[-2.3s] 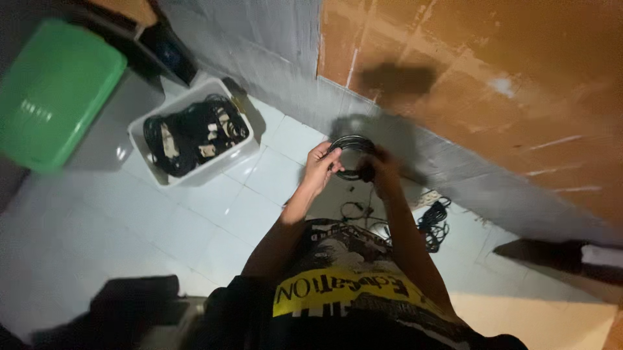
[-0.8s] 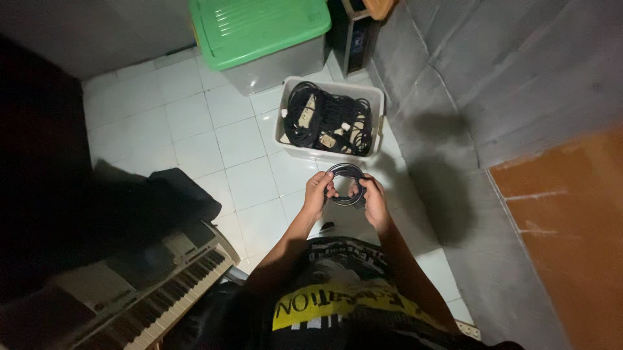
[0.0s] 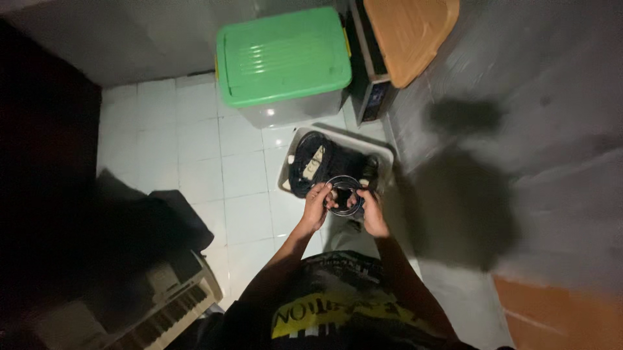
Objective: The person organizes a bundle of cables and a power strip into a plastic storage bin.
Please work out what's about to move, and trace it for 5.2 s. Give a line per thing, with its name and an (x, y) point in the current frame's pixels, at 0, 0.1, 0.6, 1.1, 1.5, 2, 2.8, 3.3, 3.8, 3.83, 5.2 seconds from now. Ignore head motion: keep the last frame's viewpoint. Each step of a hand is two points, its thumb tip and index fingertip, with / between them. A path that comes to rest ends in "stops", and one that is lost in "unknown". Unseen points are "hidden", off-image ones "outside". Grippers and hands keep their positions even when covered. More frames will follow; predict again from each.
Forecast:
small coiled black cable: (344, 195) (345, 192) (330, 182) (326, 180) (325, 177) (322, 176) (320, 183) stops
white power strip with coiled black cord: (313, 163) (313, 163) (313, 163) (313, 163) (313, 163) (313, 163) (313, 163) (313, 163) (313, 163) (313, 163) (291, 111)
left hand: (328, 186)/(329, 194) (330, 177)/(331, 186) (315, 158)/(317, 157) (310, 161)/(310, 163) (314, 156)/(312, 152) (320, 167)/(312, 154) (321, 171)/(313, 157) (314, 174)/(309, 165) (294, 176)/(283, 169) (295, 176)/(286, 169) (287, 156)/(275, 157)
right hand: (360, 192)/(357, 199) (361, 182)/(357, 191) (336, 151)/(335, 166) (331, 162)/(331, 168) (331, 157)/(333, 162) (331, 159)/(336, 154) (326, 172)/(335, 160) (316, 181)/(326, 169) (311, 183)/(319, 177) (308, 182)/(316, 176) (321, 145)/(327, 140)

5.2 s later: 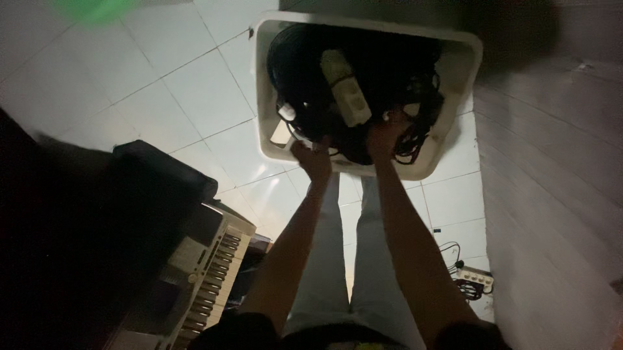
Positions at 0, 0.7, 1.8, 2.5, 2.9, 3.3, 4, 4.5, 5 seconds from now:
white power strip with coiled black cord: (344, 88) (354, 78) (334, 88) (350, 88) (401, 128) (401, 128) (401, 128) (401, 128) hidden
left hand: (325, 140)/(304, 142) (350, 110)/(329, 94) (353, 113)/(325, 95) (360, 119)/(334, 99) (385, 159)/(375, 144) (455, 227)/(455, 190) outside outside outside
right hand: (382, 116)/(392, 104) (355, 128)/(361, 109) (345, 117)/(358, 92) (350, 123)/(369, 95) (407, 153)/(418, 128) (515, 231)/(542, 198) outside outside outside

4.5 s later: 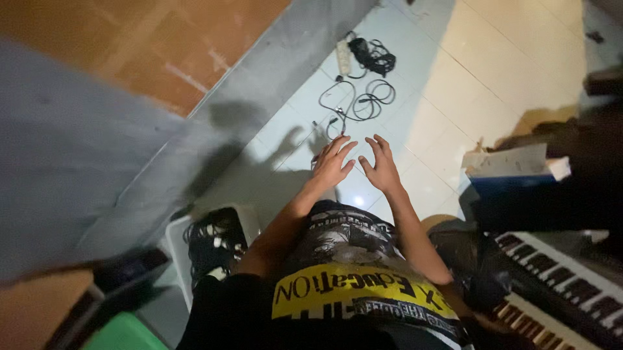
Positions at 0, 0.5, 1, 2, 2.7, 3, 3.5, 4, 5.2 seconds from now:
left hand: (353, 161)/(355, 141) (374, 135)/(380, 116) (373, 116)/(377, 95) (377, 88)/(369, 70) (356, 104)/(350, 91) (349, 107)/(343, 97) (342, 114)/(337, 105) (338, 122)/(330, 117) (363, 133)/(358, 121)
right hand: (360, 158)/(368, 139) (385, 135)/(398, 116) (384, 116)/(396, 99) (390, 89)/(394, 69) (364, 94)/(364, 80) (355, 100)/(354, 89) (341, 117)/(339, 108) (336, 127)/(333, 119) (382, 95)/(370, 96)

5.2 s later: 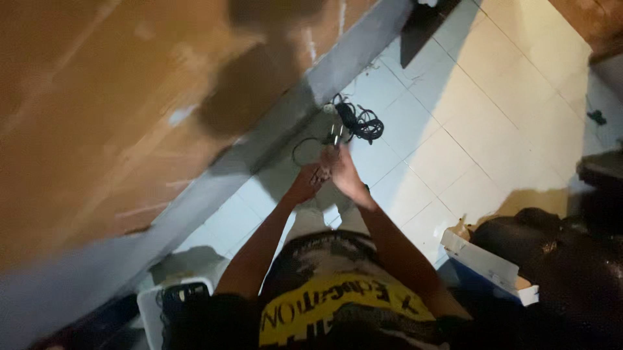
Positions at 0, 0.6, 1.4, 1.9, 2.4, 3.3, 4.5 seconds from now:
black power cord with plug: (333, 156) (340, 162) (314, 144) (308, 147) (306, 160) (310, 208) (319, 228)
left hand: (323, 182)/(321, 168) (309, 177)/(306, 179) (289, 170)/(290, 168) (294, 184)/(289, 179) (308, 203)/(300, 185) (308, 243)/(293, 233) (308, 264)/(312, 262)
right hand: (331, 155)/(320, 153) (337, 129)/(344, 106) (329, 147)/(343, 162) (316, 147)/(328, 159) (303, 162)/(320, 176) (303, 219)/(311, 213) (317, 244)/(306, 232)

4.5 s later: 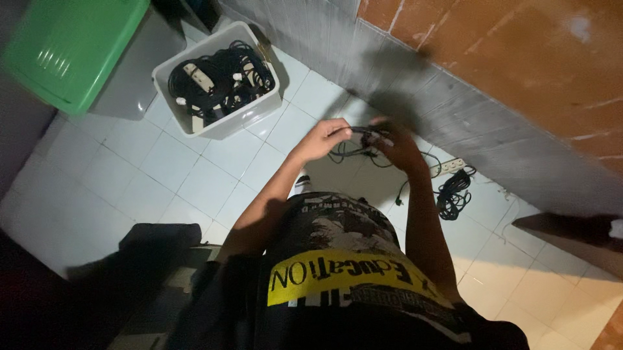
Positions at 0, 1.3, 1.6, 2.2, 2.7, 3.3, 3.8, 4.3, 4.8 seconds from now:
left hand: (349, 132)/(348, 137) (345, 136)/(342, 138) (359, 142)/(356, 143) (352, 144)/(348, 146) (332, 130)/(329, 140) (352, 140)/(344, 141) (350, 144)/(356, 146) (335, 129)/(340, 127) (355, 137)/(353, 136)
right hand: (371, 137)/(374, 124) (389, 133)/(388, 140) (376, 134)/(380, 145) (367, 142)/(368, 146) (401, 138)/(390, 146) (380, 128)/(378, 137) (367, 132)/(374, 146) (379, 130)/(380, 145) (384, 136)/(395, 110)

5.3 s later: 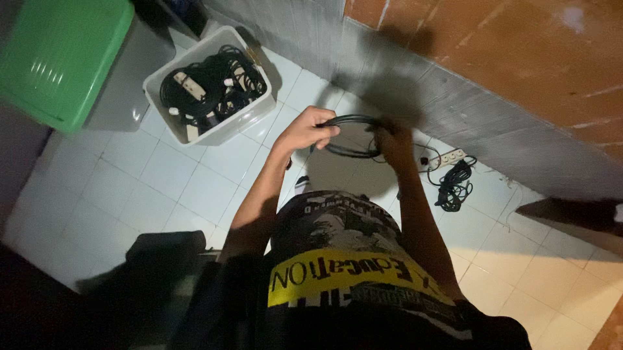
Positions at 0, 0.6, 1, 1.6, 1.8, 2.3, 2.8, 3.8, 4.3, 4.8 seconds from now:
black power cord with plug: (351, 135) (356, 156) (364, 150) (366, 139) (369, 135) (362, 142) (353, 150) (351, 143) (353, 141) (365, 128)
left hand: (341, 131)/(332, 136) (350, 140)/(344, 150) (338, 144)/(333, 156) (347, 144)/(340, 149) (346, 131)/(348, 136) (354, 141)/(353, 142) (348, 147)/(365, 153) (341, 144)/(348, 134) (344, 141)/(342, 143) (350, 135)/(350, 131)
right hand: (376, 129)/(369, 126) (369, 148)/(366, 144) (390, 144)/(385, 148) (402, 137)/(409, 146) (412, 134)/(409, 147) (376, 137)/(377, 136) (345, 147)/(354, 144) (356, 147)/(372, 122) (375, 136)/(369, 135) (385, 129)/(391, 138)

